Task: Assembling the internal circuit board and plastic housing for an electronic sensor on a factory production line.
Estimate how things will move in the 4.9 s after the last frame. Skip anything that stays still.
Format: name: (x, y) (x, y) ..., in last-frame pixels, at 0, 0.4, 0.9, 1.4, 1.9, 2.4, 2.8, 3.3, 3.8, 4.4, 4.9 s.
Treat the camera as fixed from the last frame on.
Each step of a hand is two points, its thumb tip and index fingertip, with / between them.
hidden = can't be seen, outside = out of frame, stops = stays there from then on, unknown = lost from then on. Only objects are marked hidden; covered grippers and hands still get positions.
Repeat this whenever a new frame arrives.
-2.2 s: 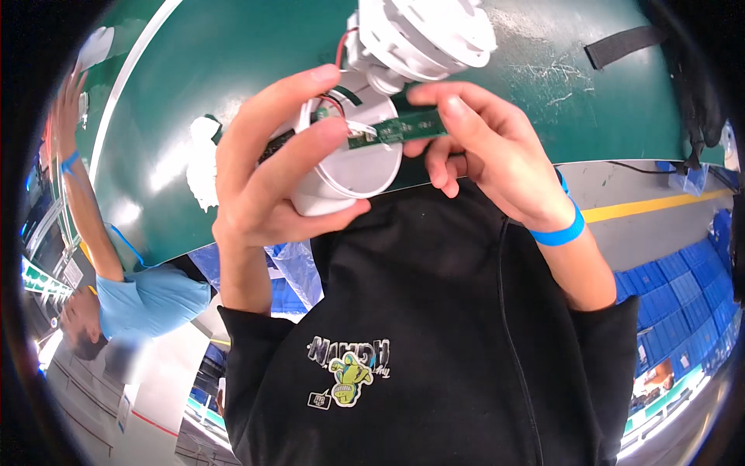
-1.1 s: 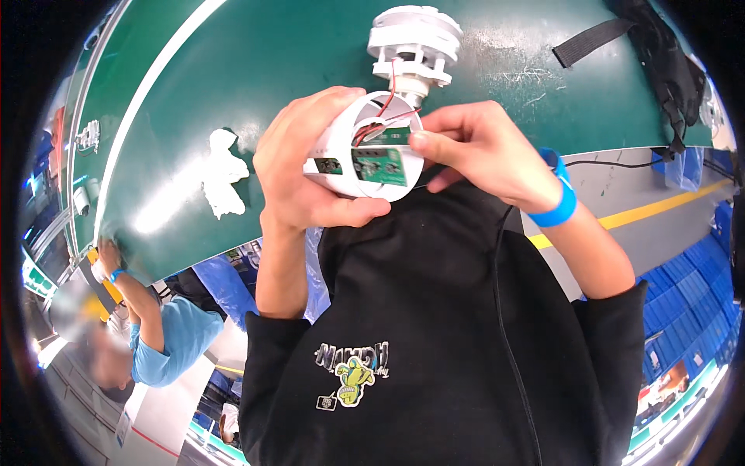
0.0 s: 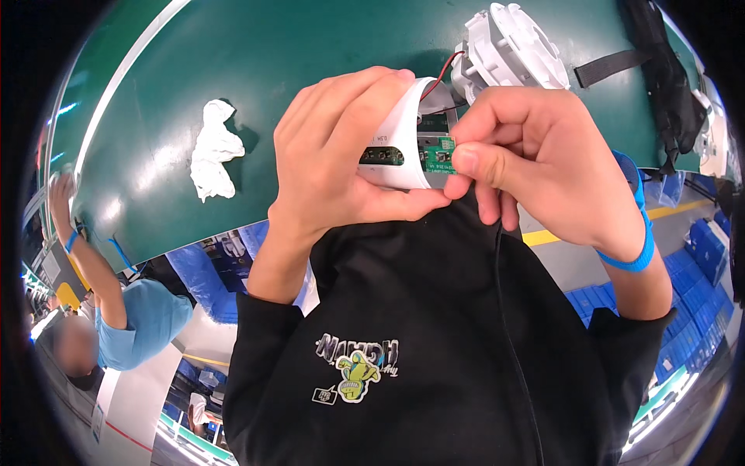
white cylindrical housing: (402, 134) (299, 148) (323, 130) (300, 157) (293, 163) (336, 258) (364, 309) (382, 300) (400, 292) (419, 282) (399, 241)
white motor assembly: (510, 52) (510, 52) (510, 52) (510, 52) (510, 52) (346, 116) (431, 247) (440, 243) (399, 298) (484, 247) (480, 229)
green circuit board: (435, 155) (318, 161) (345, 134) (248, 161) (244, 119) (292, 249) hidden hidden hidden hidden hidden
left hand: (441, 174)/(411, 81) (350, 173)/(283, 101) (350, 143)/(307, 77) (226, 213)/(282, 85) (254, 138)/(235, 70) (294, 323)/(317, 204) (333, 301)/(365, 249) (371, 325)/(349, 272) (393, 318)/(412, 256) (428, 322)/(424, 223) (430, 283)/(409, 173)
right hand: (453, 154)/(453, 157) (332, 152)/(332, 148) (354, 130)/(355, 129) (325, 253)/(331, 88) (416, 63)/(367, 82) (318, 60)/(283, 68) (372, 351)/(379, 183) (404, 252)/(415, 169) (413, 227)/(388, 218) (515, 211)/(436, 175) (447, 303)/(430, 181)

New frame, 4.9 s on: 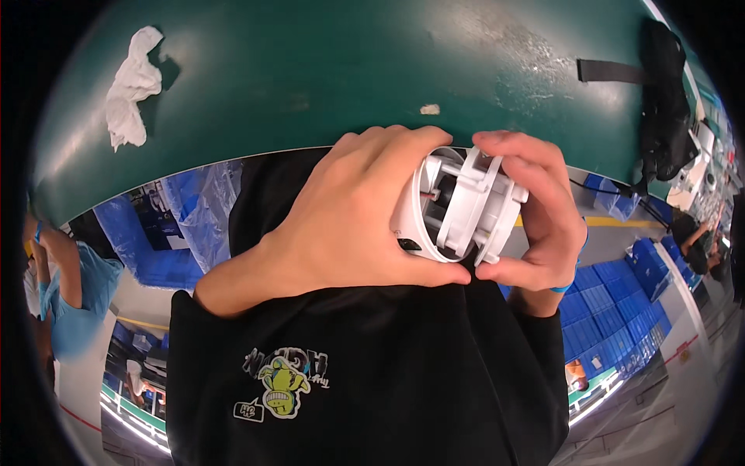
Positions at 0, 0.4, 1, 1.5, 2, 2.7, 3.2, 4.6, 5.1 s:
white cylindrical housing: (419, 216) (425, 229) (411, 198) (391, 227) (407, 166) (432, 137) (394, 192) (381, 187) (404, 126)
white motor assembly: (475, 207) (469, 203) (381, 121) (384, 269) (546, 154) (407, 190) (355, 235) (336, 235) (363, 154)
left hand: (442, 267)/(452, 138) (444, 245)/(472, 133) (417, 255)/outside (350, 281)/(410, 173) (390, 159)/outside (408, 215)/(418, 108) (379, 266)/(407, 223) (328, 258)/(370, 152) (359, 197)/(451, 37)
right hand: (473, 294)/(495, 157) (461, 241)/(486, 146) (377, 242)/(435, 104) (357, 255)/(392, 128) (353, 188)/(455, 114) (393, 169)/(431, 164) (352, 231)/(404, 131) (363, 213)/(393, 128) (344, 165)/(405, 24)

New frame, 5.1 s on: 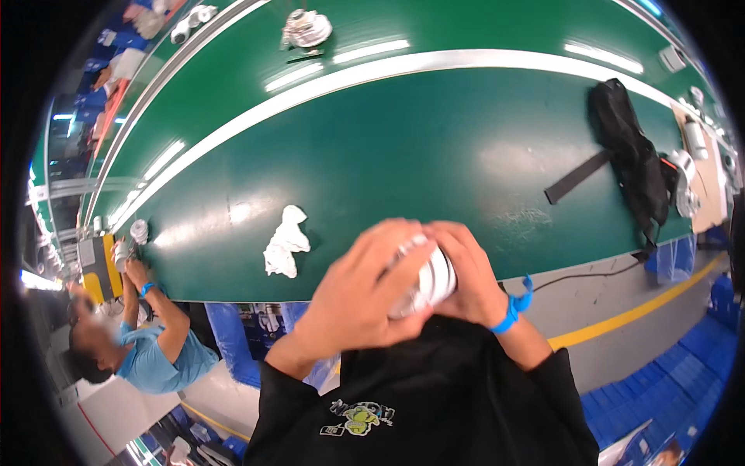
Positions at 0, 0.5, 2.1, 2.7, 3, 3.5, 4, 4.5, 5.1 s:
white cylindrical housing: (438, 274) (441, 240) (458, 189) (517, 240) (504, 244) (474, 240) (488, 234) (441, 231) (305, 56)
white motor assembly: (407, 280) (405, 239) (409, 171) (465, 218) (466, 243) (428, 239) (450, 227) (403, 196) hidden
white motor assembly: (306, 29) (306, 29) (271, 77) (447, 133) stops
left hand: (418, 304)/(431, 243) (433, 269)/(434, 206) (261, 77)/(271, 60) (458, 142)/(504, 121) (487, 274)/(512, 207) (439, 245)/(450, 194) (479, 265)/(486, 169) (427, 226)/(411, 172) (312, 33)/(295, 28)
right hand: (415, 297)/(426, 231) (412, 269)/(432, 199) (395, 223)/(449, 157) (443, 247)/(512, 202) (446, 242)/(497, 204) (434, 256)/(471, 210) (440, 249)/(487, 200) (389, 284)/(441, 190) (562, 117)/(573, 99)

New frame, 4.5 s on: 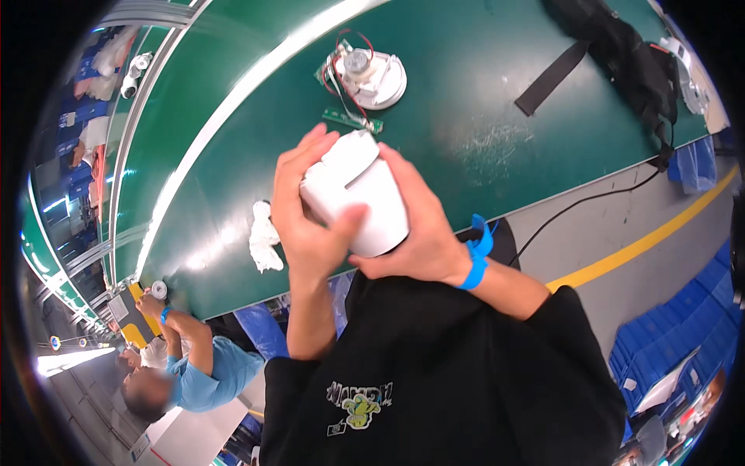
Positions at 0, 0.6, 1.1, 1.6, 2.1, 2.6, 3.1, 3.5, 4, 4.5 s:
white cylindrical housing: (361, 198) (218, 59) (214, 63) (198, 81) (147, 211) stops
white cylindrical housing: hidden hidden hidden outside (507, 103) (476, 106) (337, 232) (317, 255) (224, 258) (226, 264)
green circuit board: (331, 66) (331, 66) (331, 66) (331, 66) (331, 66) (331, 66) (331, 66) (331, 66) (331, 66) (322, 51)
crumpled white cloth: (264, 236) (264, 236) (264, 236) (264, 236) (264, 236) (264, 236) (332, 229) (447, 152) (548, 40) (537, 63)
left hand: (363, 193)/(329, 141) (225, 45)/(211, 47) (205, 57)/(211, 64) (199, 65)/(204, 68) (291, 94)/(234, 86) (339, 211)/(304, 158) (291, 194)/(299, 182) (418, 300)/(413, 181) (328, 236)/(244, 214) (335, 225)/(255, 217)
right hand: (355, 263)/(378, 146) (503, 18)/outside unknown

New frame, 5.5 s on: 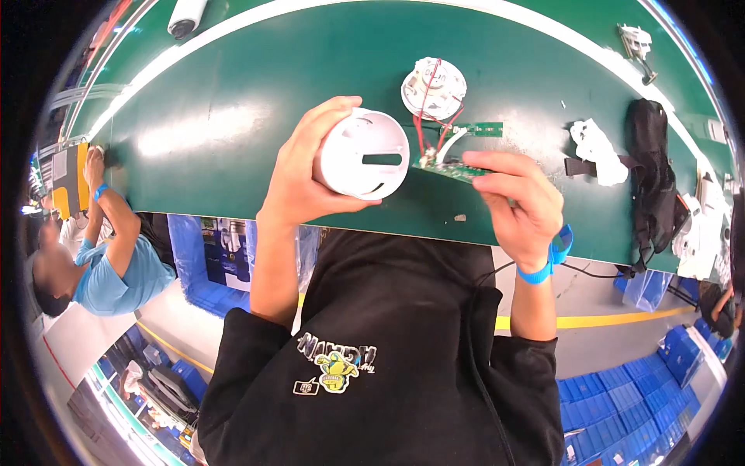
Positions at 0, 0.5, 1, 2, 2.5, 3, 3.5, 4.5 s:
white cylindrical housing: (362, 155) (368, 167) (359, 170) (380, 182) (362, 170) (357, 171) (358, 174) (359, 183)
green circuit board: (448, 170) (431, 194) (417, 194) (396, 200) (372, 190) (358, 191) (357, 191) hidden
narrow green LED circuit board: (477, 129) (477, 129) (477, 129) (451, 165) (441, 180) (374, 172) (375, 174) (377, 185)
left hand: (373, 196)/(353, 107) (365, 212)/(376, 120) (354, 213)/(374, 124) (377, 221)/(397, 136) (361, 219)/(370, 128) (360, 223)/(373, 130) (359, 224)/(372, 131) (359, 226)/(378, 138)
right hand: (475, 181)/(479, 178) (464, 202)/(459, 199) (453, 207)/(446, 197) (404, 205)/(423, 185) (432, 200)/(441, 191) (397, 208)/(394, 169) (393, 209)/(393, 170) (396, 226)/(396, 185)

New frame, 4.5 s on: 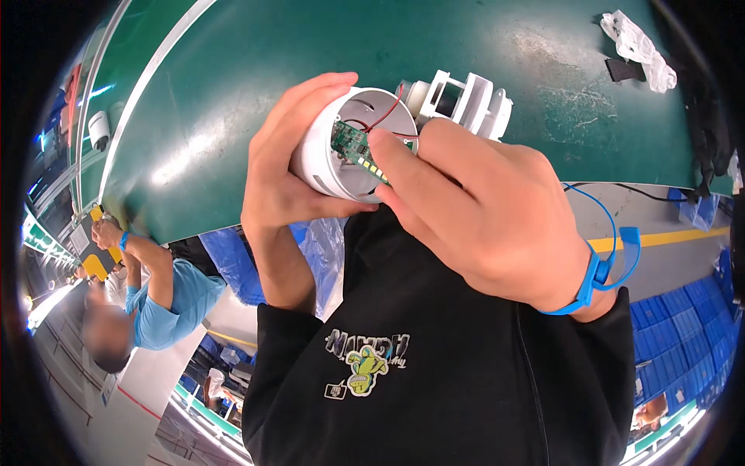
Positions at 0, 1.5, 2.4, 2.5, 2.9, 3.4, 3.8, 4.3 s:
white cylindrical housing: (353, 146) (365, 140) (371, 150) (372, 149) (350, 188) (367, 135) (371, 154) (383, 161)
green circuit board: hidden (386, 153) (393, 156) (394, 155) (392, 153) (390, 151) (394, 156) (407, 153)
narrow green LED circuit board: (359, 149) (370, 113) hidden hidden hidden hidden hidden hidden
left hand: (373, 194)/(353, 84) (380, 193)/(364, 82) (378, 201)/(364, 90) (380, 202)/(365, 90) (379, 204)/(362, 113) (379, 190)/(360, 80) (382, 196)/(377, 81) (396, 196)/(383, 92)
right hand: (411, 190)/(389, 139) (446, 161)/(359, 21) (360, 87)/(338, 84) (373, 73)/(360, 69) (367, 90)/(371, 75) (426, 120)/(369, 66) (411, 128)/(340, 109) (392, 108)/(298, 91)

